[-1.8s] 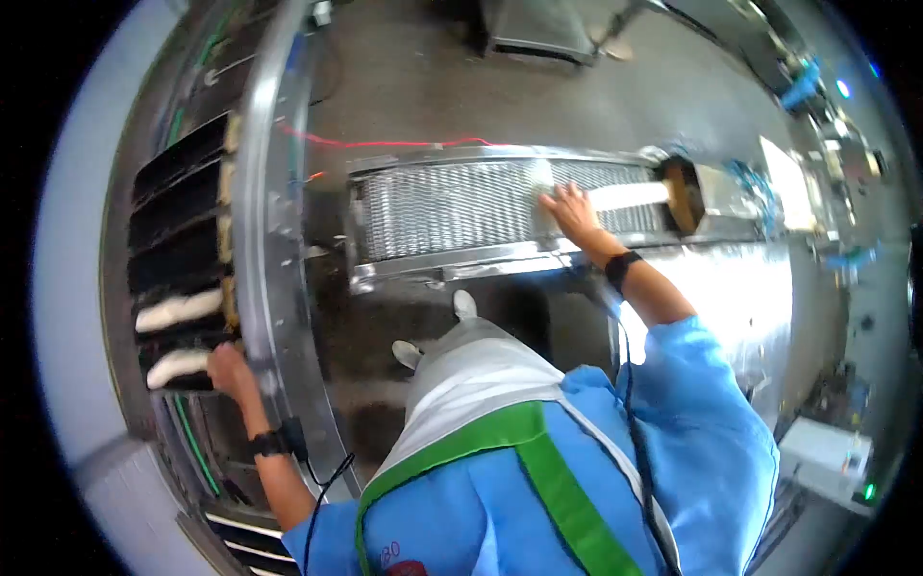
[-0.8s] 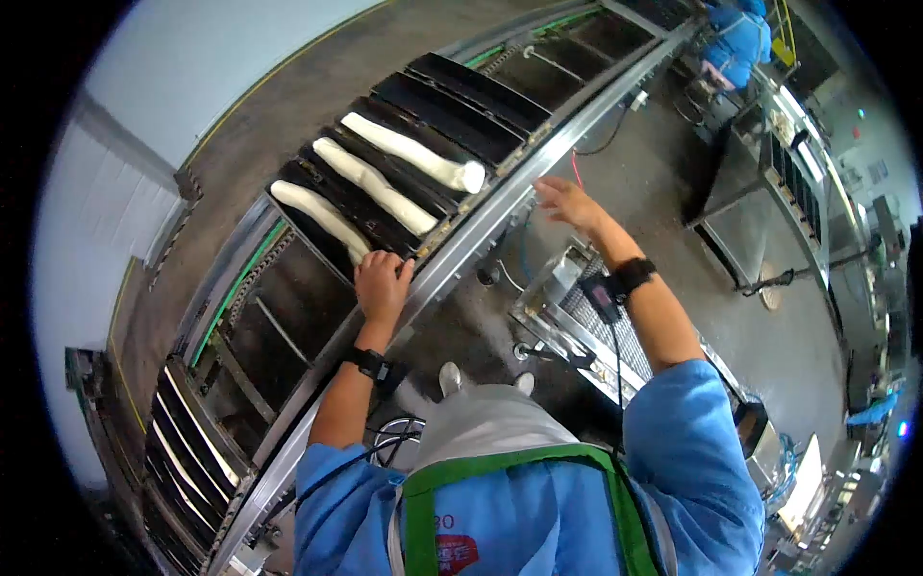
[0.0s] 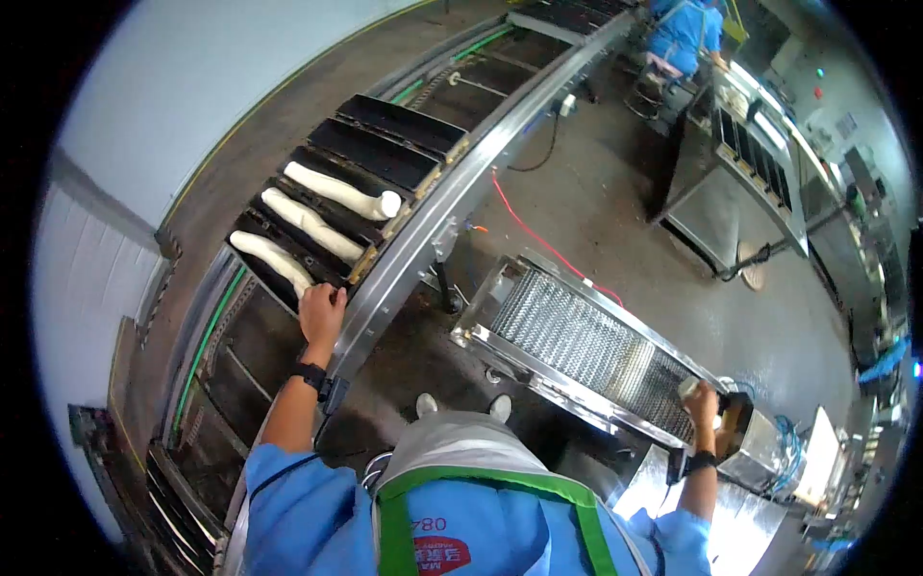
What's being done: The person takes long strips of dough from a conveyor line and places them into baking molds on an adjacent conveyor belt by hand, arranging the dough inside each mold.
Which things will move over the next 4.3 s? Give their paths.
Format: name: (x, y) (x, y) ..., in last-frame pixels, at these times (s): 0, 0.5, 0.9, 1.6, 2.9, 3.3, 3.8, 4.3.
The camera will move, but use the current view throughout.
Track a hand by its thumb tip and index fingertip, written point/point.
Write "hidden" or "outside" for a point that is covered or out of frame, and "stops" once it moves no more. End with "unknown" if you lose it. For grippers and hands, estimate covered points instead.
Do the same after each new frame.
long dough strip: (340, 192) (340, 192) (307, 221) (260, 277) (246, 278) stops
long dough strip: (692, 392) (529, 145) (282, 245) stops
long dough strip: hidden hidden hidden (708, 422) (319, 189) (304, 196) (318, 221) (303, 244)
black five-slot baking mold: (346, 199) (316, 211) (300, 232) (279, 288) (259, 295) (267, 277) stops
left hand: (343, 290)/(331, 298) (328, 299)/(320, 305) (322, 257)/(326, 241) (325, 305)/(318, 308) (308, 321)/(301, 325) (297, 281)/(289, 279) (306, 210)/(308, 202) (332, 277)/(329, 280)
right hand: (693, 392)/(698, 388) (637, 132)/(639, 117) (463, 241)/(462, 224) (689, 421)/(693, 409) (378, 206)/(389, 167) (506, 253)/(500, 246) (580, 262)/(574, 262) (623, 288)/(621, 287)

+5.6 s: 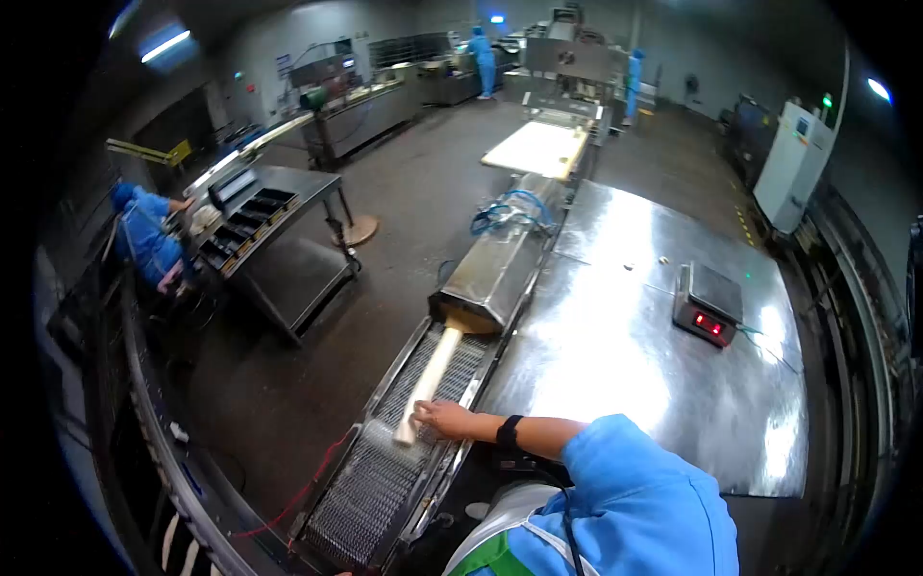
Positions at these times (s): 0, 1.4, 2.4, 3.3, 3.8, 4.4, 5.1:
long dough strip: (431, 380) (371, 473) (153, 548) outside outside stops
long dough strip: hidden (449, 354) hidden (345, 381) (259, 419) (190, 572) (182, 551)
left hand: (349, 571)/(348, 568) (362, 542)/(341, 529) outside (226, 564)/(225, 573) (230, 571)/(223, 573) (235, 562)/(224, 566) (209, 546)/(203, 544)
right hand: (448, 428)/(424, 411) (415, 408)/(392, 402) (147, 559)/(153, 566) (366, 367)/(345, 356) (267, 412)/(255, 403) (186, 552)/(170, 535) (344, 387)/(336, 376)

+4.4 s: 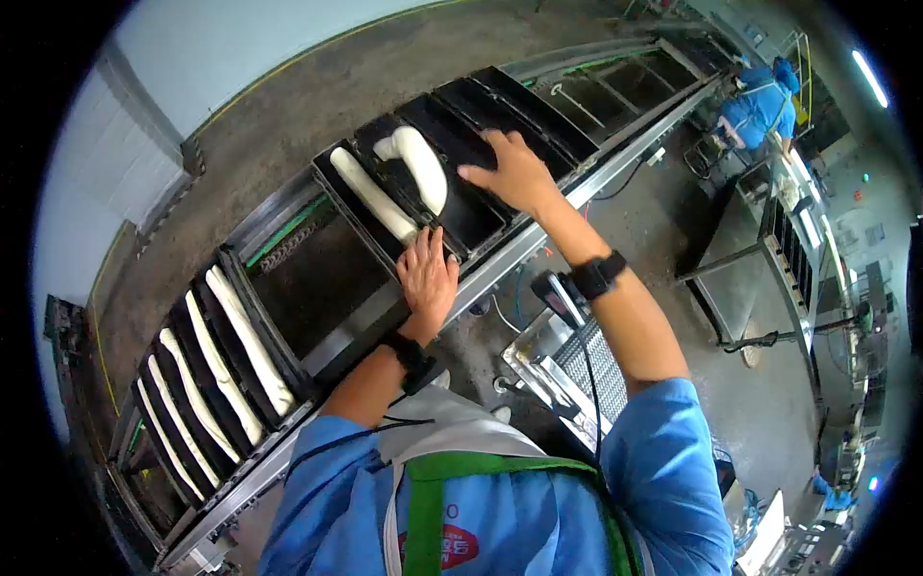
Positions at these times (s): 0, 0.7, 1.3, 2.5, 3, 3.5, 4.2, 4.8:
long dough strip: (420, 158) (451, 124) (427, 186) (453, 172) (506, 131) stops
long dough strip: hidden (686, 449) (726, 370) (504, 131) stops
long dough strip: hidden hidden hidden (722, 403) (720, 379) (701, 158) (557, 116) (557, 116)
black five-slot baking mold: (454, 161) (509, 153) (509, 153) (542, 161) (585, 147) (564, 132) (597, 144) (602, 148)
left hand: (451, 257)/(439, 229) (461, 182)/(461, 167) (412, 166)/(410, 173) (495, 230)/(482, 236) (547, 195)/(537, 194) (546, 194)/(537, 194) (548, 182)/(539, 184) (551, 179)/(538, 178)
right hand: (472, 172)/(498, 134) (661, 438)/(672, 426) (735, 366)/(742, 346) (678, 368)/(686, 347) (720, 362)/(721, 357) (767, 170)/(760, 157) (668, 333)/(671, 319) (701, 403)/(707, 396)

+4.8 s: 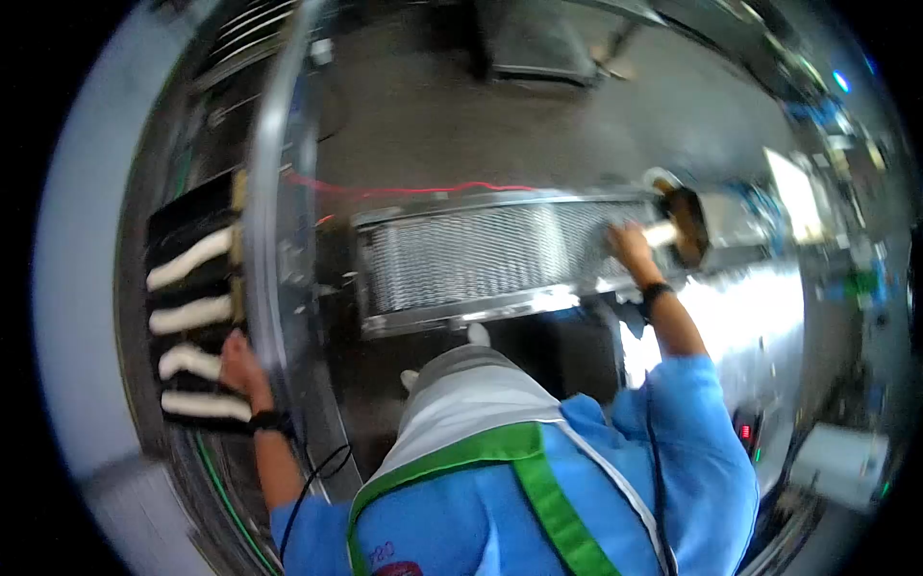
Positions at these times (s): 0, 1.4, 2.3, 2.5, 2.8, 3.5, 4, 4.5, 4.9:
long dough strip: (190, 258) (166, 269) (140, 273) (140, 273) (140, 273) hidden hidden hidden hidden
long dough strip: (653, 235) (177, 224) (174, 245) (169, 263) (184, 266) hidden hidden hidden hidden
long dough strip: hidden hidden (637, 138) (637, 138) (637, 138) (637, 138) (603, 129) (580, 78) outside
black five-slot baking mold: (199, 305) (148, 305) (148, 305) (148, 305) (148, 305) hidden hidden hidden hidden
left hand: (236, 334)/(236, 336) (195, 253)/(196, 245) (198, 252)/(202, 247) (232, 277)/(241, 273) (215, 253)/(224, 259) (427, 103)/(423, 111) (413, 110)/(410, 117) (393, 85)/(393, 91) (364, 75)/(365, 79)
right hand: (613, 243)/(614, 228) (449, 152)/(449, 157) (441, 104)/(439, 110) (461, 104)/(462, 110) (524, 113)/(522, 118) (652, 152)/(655, 145) (636, 127)/(629, 114) (607, 64)/(601, 72) outside

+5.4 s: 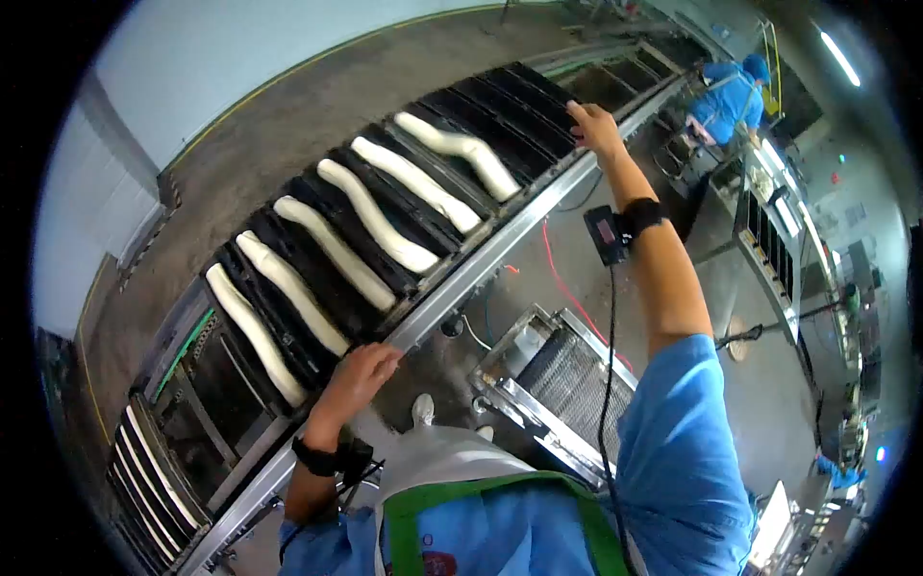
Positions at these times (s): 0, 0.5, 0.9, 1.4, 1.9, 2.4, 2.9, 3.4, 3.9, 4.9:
long dough strip: (461, 148) (461, 148) (425, 176) (375, 173) stops
long dough strip: hidden (673, 451) (662, 423) (546, 215) (413, 163) stops
long dough strip: hidden hidden hidden hidden hidden (653, 441) (686, 327) (471, 149) stops
black five-slot baking mold: (498, 130) (488, 143) (470, 151) (436, 172) (437, 180) (470, 159) (470, 154) (458, 157) (473, 159) (464, 153)
left hand: (396, 363)/(400, 355) (469, 240)/(462, 214) (459, 219)/(445, 205) (431, 235)/(417, 219) (430, 236)/(419, 221) (456, 211)/(447, 198) (468, 212)/(462, 201) (461, 220)/(457, 209) (466, 217)/(463, 207) (449, 214)/(444, 204)
right hand: (564, 107)/(571, 115) (634, 434)/(641, 420) (631, 410)/(640, 394) (661, 216)/(679, 195) (538, 291)/(541, 271) (626, 447)/(638, 433) (731, 348)/(741, 339) (527, 174)/(540, 166) (585, 362)/(591, 352) (670, 409)/(689, 398)

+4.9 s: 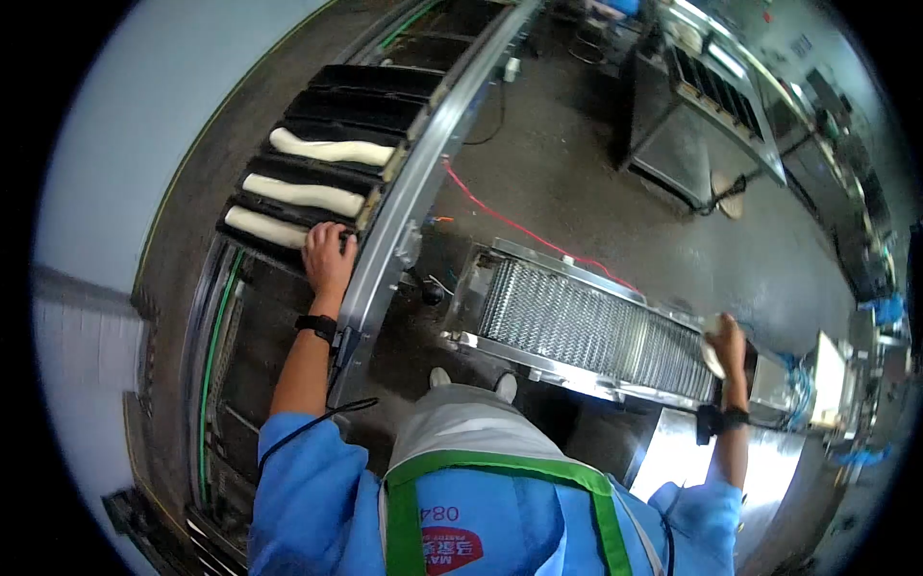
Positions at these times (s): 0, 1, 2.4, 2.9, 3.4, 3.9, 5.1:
long dough strip: (712, 354) (332, 112) stops
long dough strip: hidden hidden (748, 232) (367, 73) (367, 73) (327, 124) (233, 228)
long dough strip: hidden hidden hidden hidden hidden (760, 361) (750, 335)
black five-slot baking mold: (332, 158) (303, 163) (306, 172) (292, 151) (313, 149) (272, 214) (203, 342)
left hand: (349, 238)/(339, 229) (333, 267)/(322, 256) (322, 286)/(312, 275) (308, 288)/(299, 275) (390, 180)/(383, 157) (430, 148)/(426, 132) (322, 257)/(310, 229)
right hand: (705, 334)/(720, 312) (564, 257)/(560, 251) (822, 217)/(813, 197) (485, 91)/(492, 78) (682, 308)/(682, 307) (711, 371)/(711, 370) (712, 332)/(714, 313)

